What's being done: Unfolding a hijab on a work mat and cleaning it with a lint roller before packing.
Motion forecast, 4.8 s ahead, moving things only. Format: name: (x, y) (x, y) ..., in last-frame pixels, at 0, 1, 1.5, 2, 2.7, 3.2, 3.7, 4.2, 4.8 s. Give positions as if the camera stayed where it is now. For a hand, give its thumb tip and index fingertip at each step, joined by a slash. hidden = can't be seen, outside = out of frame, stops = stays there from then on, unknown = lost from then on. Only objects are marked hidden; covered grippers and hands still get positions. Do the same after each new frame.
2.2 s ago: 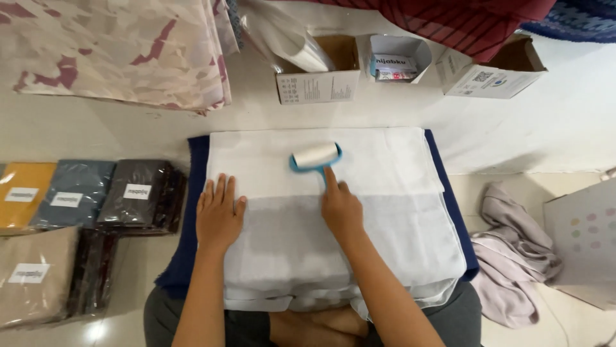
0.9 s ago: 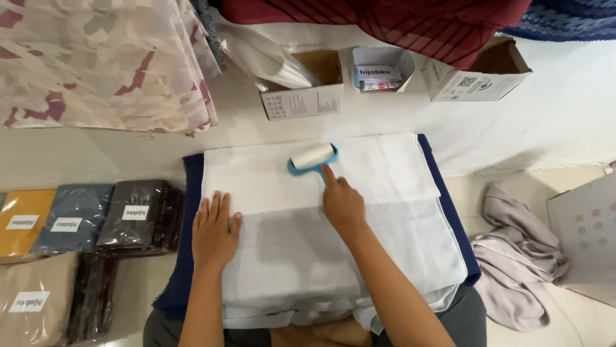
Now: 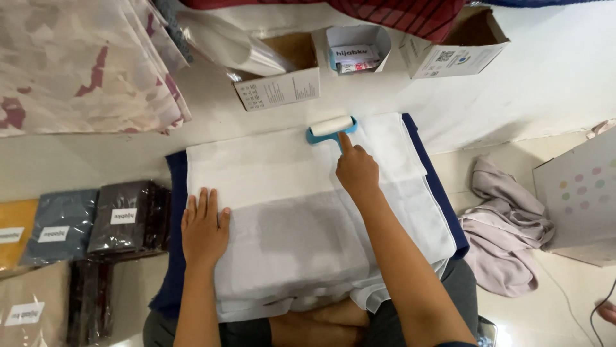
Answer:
blue lint roller: (333, 131) (379, 123) (441, 240) (514, 25) (498, 51) stops
left hand: (227, 211)/(214, 193) (232, 212)/(218, 195) (229, 212)/(215, 194) (195, 213)/(182, 197) (208, 298)/(200, 309) (208, 292)/(202, 292) (208, 298)/(203, 298) (184, 298)/(193, 297) (152, 201)/(155, 200)
right hand: (348, 160)/(343, 137) (395, 152)/(391, 130) (464, 286)/(464, 249) (537, 98)/(570, 48) (490, 204)/(486, 211) (436, 241)/(442, 244) (433, 253)/(437, 258) (456, 249)/(456, 252) (470, 154)/(468, 155)

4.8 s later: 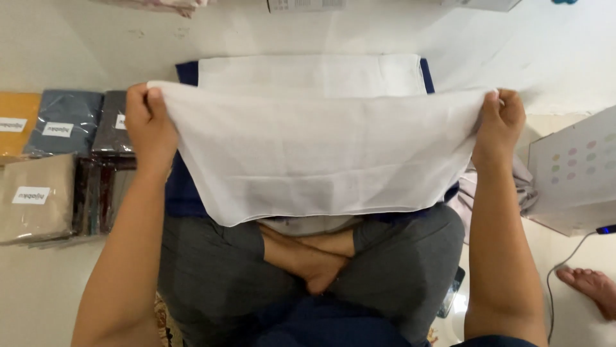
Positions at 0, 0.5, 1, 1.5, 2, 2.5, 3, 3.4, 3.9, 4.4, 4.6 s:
blue lint roller: (564, 2) (564, 2) (564, 2) (564, 2) (564, 2) (564, 2) (564, 2) (564, 2) outside (232, 111) (199, 80)
white hijab: (320, 140) (313, 122) (310, 120) (311, 121) (316, 121) (311, 111) stops
left hand: (156, 93)/(159, 95) (194, 62)/(191, 69) (205, 71)/(197, 72) (199, 167)/(190, 184) (212, 176)/(202, 178) (211, 174)/(192, 171) (258, 148)/(241, 125) (243, 149)/(222, 125) (165, 129)/(146, 115) (206, 131)/(183, 113) (220, 135)/(198, 119)
right hand: (491, 96)/(489, 98) (434, 70)/(435, 75) (421, 80)/(423, 83) (429, 163)/(436, 169) (426, 163)/(430, 166) (431, 158)/(442, 151) (365, 142)/(375, 120) (522, 70)/(520, 58) (529, 37)/(530, 40) (252, 125)/(244, 110) (220, 97)/(213, 81)

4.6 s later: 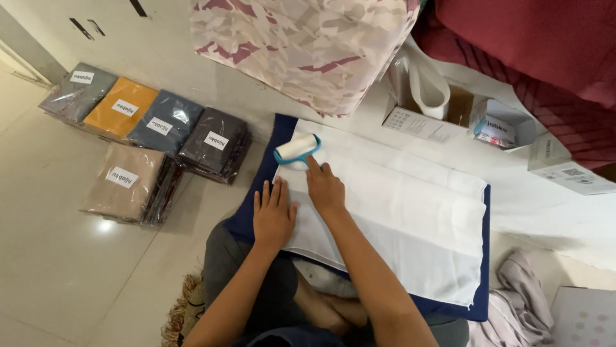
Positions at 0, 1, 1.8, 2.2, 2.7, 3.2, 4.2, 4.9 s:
blue lint roller: (298, 151) (344, 163) (395, 222) (389, 194) (417, 257) (421, 212) (432, 221) (453, 210)
left hand: (297, 204)/(284, 182) (319, 182)/(315, 162) (320, 184)/(316, 164) (319, 185)/(315, 165) (317, 184)/(313, 165) stops
right hand: (310, 173)/(310, 158) (346, 191)/(353, 174) (394, 253)/(404, 235) (388, 222)/(396, 206) (416, 291)/(425, 271) (418, 240)/(428, 225) (427, 248)/(441, 234) (450, 237)/(463, 223)

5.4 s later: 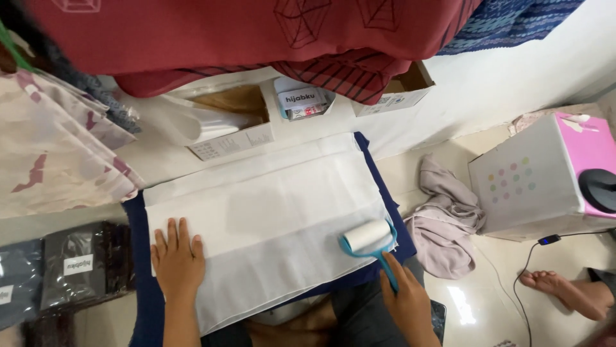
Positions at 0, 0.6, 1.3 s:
blue lint roller: (370, 241) (338, 165) (313, 226)
left hand: (197, 239)/(180, 221) (195, 238)/(182, 222) (176, 242)/(170, 229)
right hand: (381, 272)/(385, 250) (349, 189)/(351, 171) (336, 254)/(331, 234)

